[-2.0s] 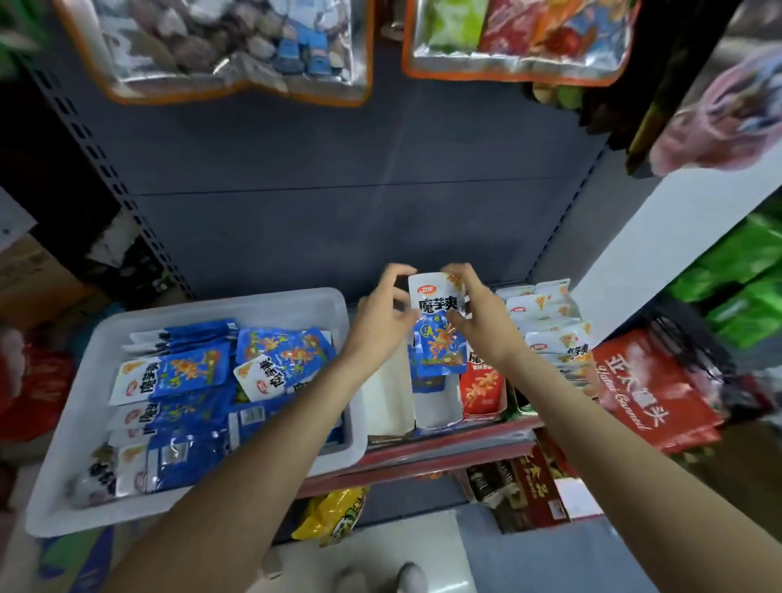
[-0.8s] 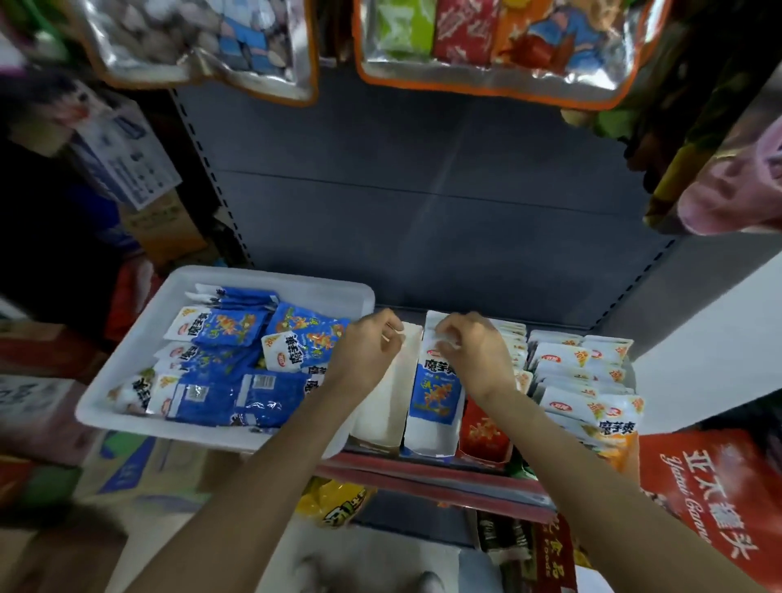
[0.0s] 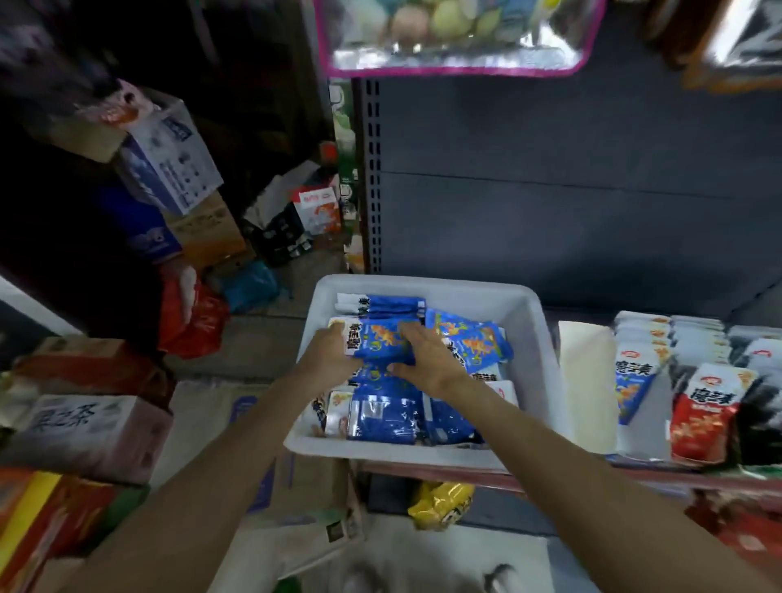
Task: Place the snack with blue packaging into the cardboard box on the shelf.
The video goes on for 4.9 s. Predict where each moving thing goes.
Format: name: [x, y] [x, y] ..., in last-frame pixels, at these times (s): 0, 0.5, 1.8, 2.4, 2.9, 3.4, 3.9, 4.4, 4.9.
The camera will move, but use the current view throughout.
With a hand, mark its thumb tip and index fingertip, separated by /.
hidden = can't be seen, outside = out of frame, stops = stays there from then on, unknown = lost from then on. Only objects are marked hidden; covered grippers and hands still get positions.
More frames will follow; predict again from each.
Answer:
blue snack packet: [376, 337] [377, 339] [643, 335] [679, 347] [649, 393] [643, 381] stops
blue snack packet: [470, 348] [470, 348] [470, 348] [470, 348] [470, 348] [470, 348] [459, 359] [479, 322] [636, 326]
left hand: [371, 359]/[350, 338] [358, 342]/[343, 314] [602, 329]/[606, 310] [612, 356]/[602, 330] [616, 349]/[612, 327] [463, 354]/[455, 327] [417, 396]/[400, 328] [456, 338]/[445, 311] [596, 330]/[599, 323]
right hand: [389, 365]/[400, 320] [386, 362]/[394, 345] [660, 327]/[661, 324] [690, 342]/[697, 328] [660, 348]/[647, 334] [500, 358]/[495, 339] [466, 365]/[447, 327] [482, 313]/[479, 301] [641, 316]/[665, 270]

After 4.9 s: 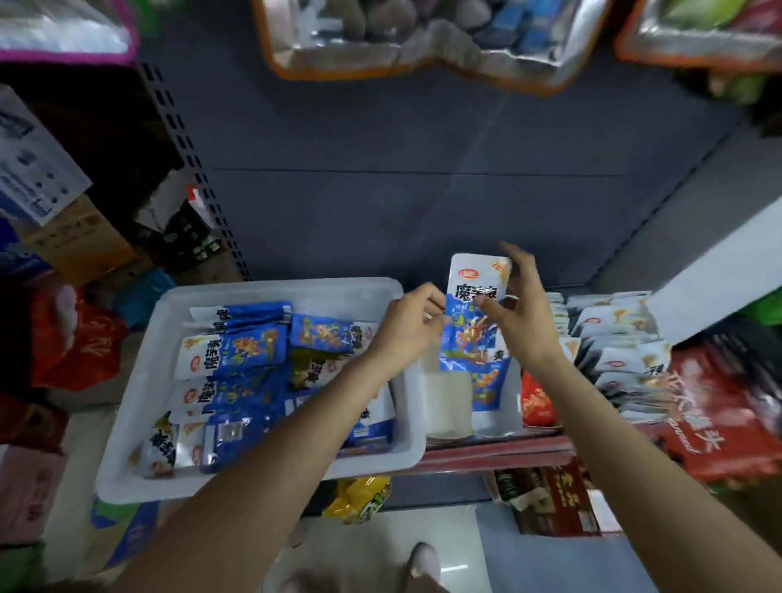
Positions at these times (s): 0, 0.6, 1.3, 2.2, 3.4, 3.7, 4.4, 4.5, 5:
blue snack packet: [474, 312] [495, 362] [491, 372] [491, 372] [491, 372] hidden hidden hidden hidden
blue snack packet: [334, 334] [334, 334] [334, 334] [324, 361] [518, 312] [504, 356] [492, 388] stops
left hand: [442, 319]/[444, 311] [470, 345]/[467, 319] [318, 348]/[314, 317] [285, 401]/[266, 331] [447, 342]/[452, 333] [464, 350]/[480, 342] [384, 333]/[394, 323] [337, 342]/[342, 329] [217, 392]/[213, 353]
right hand: [479, 301]/[493, 254] [512, 317]/[504, 312] [372, 337]/[369, 315] [335, 371]/[334, 333] [531, 282]/[541, 291] [508, 313]/[508, 315] [422, 329]/[414, 316] [378, 339]/[370, 326] [252, 393]/[237, 334]

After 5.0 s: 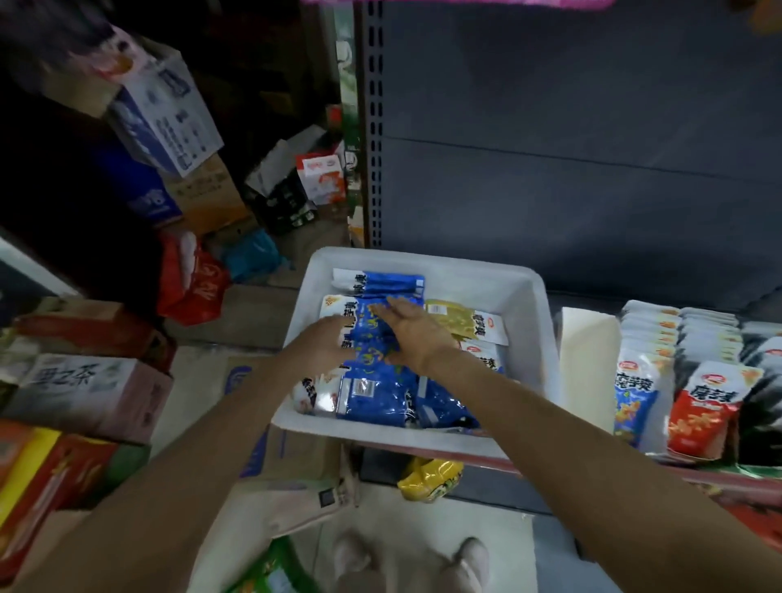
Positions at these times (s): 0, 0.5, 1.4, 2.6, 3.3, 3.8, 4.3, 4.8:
blue snack packet: [364, 313] [370, 321] [589, 333] [637, 399] stops
blue snack packet: hidden [380, 280] [380, 280] [380, 280] [380, 280] [373, 300] [378, 306] [580, 325]
left hand: [357, 349]/[352, 313] [360, 319]/[345, 315] [564, 317]/[573, 303] [620, 334]/[621, 325] [370, 311]/[358, 277] [363, 317]/[354, 290] [382, 309]/[360, 299] [585, 326]/[571, 258]
right hand: [387, 357]/[377, 299] [396, 334]/[400, 337] [606, 330]/[647, 263] [647, 348]/[639, 322] [399, 301]/[409, 265] [406, 303]/[401, 287] [404, 344]/[389, 314] [587, 311]/[604, 273]

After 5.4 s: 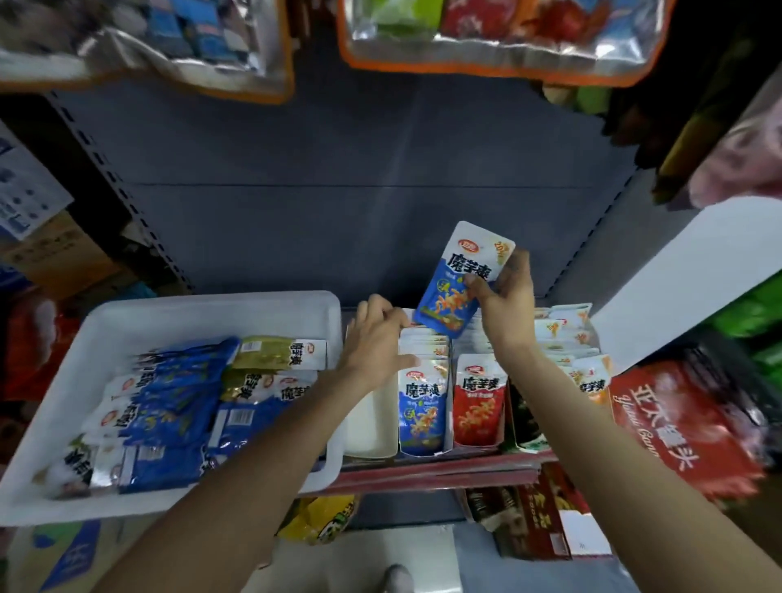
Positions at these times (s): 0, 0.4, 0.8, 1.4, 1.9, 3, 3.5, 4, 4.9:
blue snack packet: [464, 279] [437, 301] [424, 332] [425, 323] [425, 323] hidden hidden hidden hidden
blue snack packet: [189, 351] [189, 351] [189, 351] [187, 350] [185, 350] [376, 329] [461, 274] [427, 327] [425, 317]
left hand: [419, 357]/[409, 318] [408, 353]/[410, 343] [406, 355]/[411, 345] [199, 353]/[204, 339] [134, 360]/[139, 342] [346, 335]/[345, 321] [401, 338]/[408, 323] [405, 342]/[410, 338] [187, 363]/[183, 343]
right hand: [471, 277]/[487, 257] [443, 299]/[454, 284] [432, 328]/[423, 321] [259, 355]/[253, 332] [215, 351]/[200, 343] [378, 317]/[395, 276] [473, 270]/[495, 235] [444, 307]/[440, 310] [239, 358]/[235, 341]

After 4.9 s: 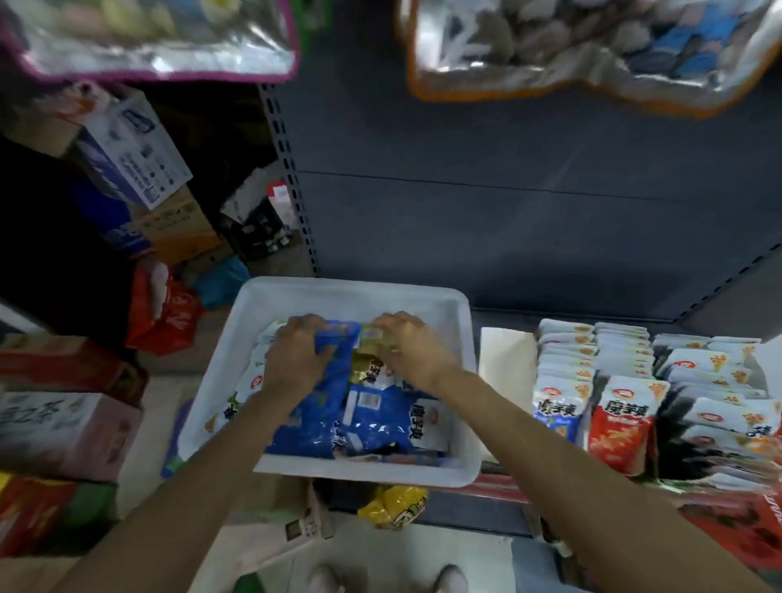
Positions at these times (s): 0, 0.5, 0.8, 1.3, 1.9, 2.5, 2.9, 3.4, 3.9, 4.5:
blue snack packet: [325, 331] [301, 335] [299, 334] [300, 337] [314, 336] [509, 336] [624, 292] [590, 317] [564, 336] [562, 332]
left hand: [327, 343]/[322, 323] [282, 351]/[275, 351] [295, 347]/[292, 356] [298, 359]/[287, 360] [304, 340]/[302, 349] [476, 334]/[478, 329] [532, 356]/[541, 343] [536, 362]/[546, 351] [519, 355]/[523, 338] [315, 369]/[301, 331]
right hand: [381, 345]/[374, 328] [324, 355]/[324, 333] [337, 358]/[330, 347] [322, 352]/[327, 319] [337, 364]/[332, 347] [515, 331]/[536, 278] [634, 293]/[679, 257] [608, 308]/[616, 288] [572, 328]/[565, 314] [347, 373]/[350, 332]

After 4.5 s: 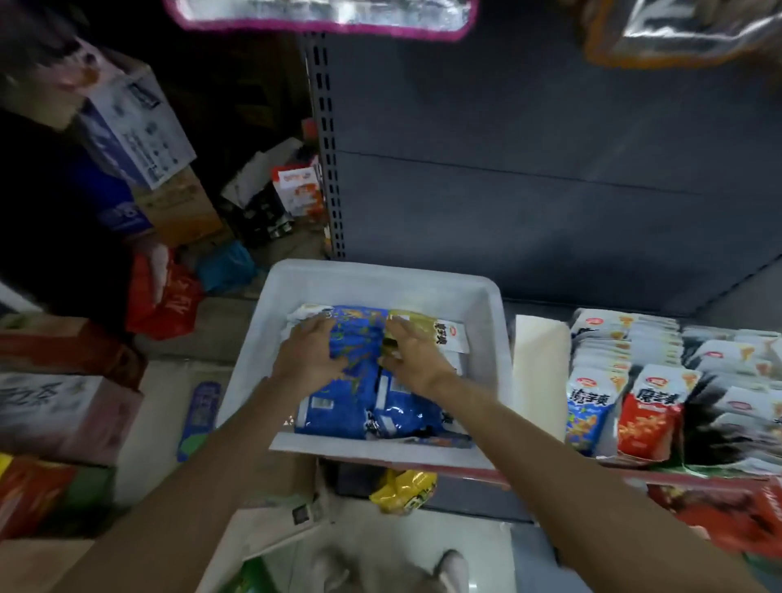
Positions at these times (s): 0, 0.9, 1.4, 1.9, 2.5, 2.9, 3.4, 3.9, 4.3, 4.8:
blue snack packet: [347, 318] [374, 311] [575, 341] [652, 282] [608, 321] [605, 324] [601, 327] [601, 327] [601, 327] hidden
blue snack packet: hidden hidden [342, 316] [342, 316] [342, 316] [342, 316] [342, 316] [327, 325] [340, 328] [517, 331]
left hand: [347, 353]/[331, 314] [365, 320]/[369, 324] [546, 330]/[540, 319] [570, 345]/[583, 334] [581, 337]/[587, 322] [538, 334]/[549, 321] [343, 354]/[323, 316] [318, 340]/[308, 315] [339, 300]/[341, 311] [516, 316]/[514, 322]
right hand: [380, 357]/[382, 317] [386, 346]/[379, 327] [594, 320]/[597, 280] [685, 267]/[703, 264] [642, 307]/[627, 303] [582, 324]/[577, 312] [380, 342]/[386, 309] [366, 340]/[355, 326] [358, 335]/[357, 334] [527, 310]/[545, 268]

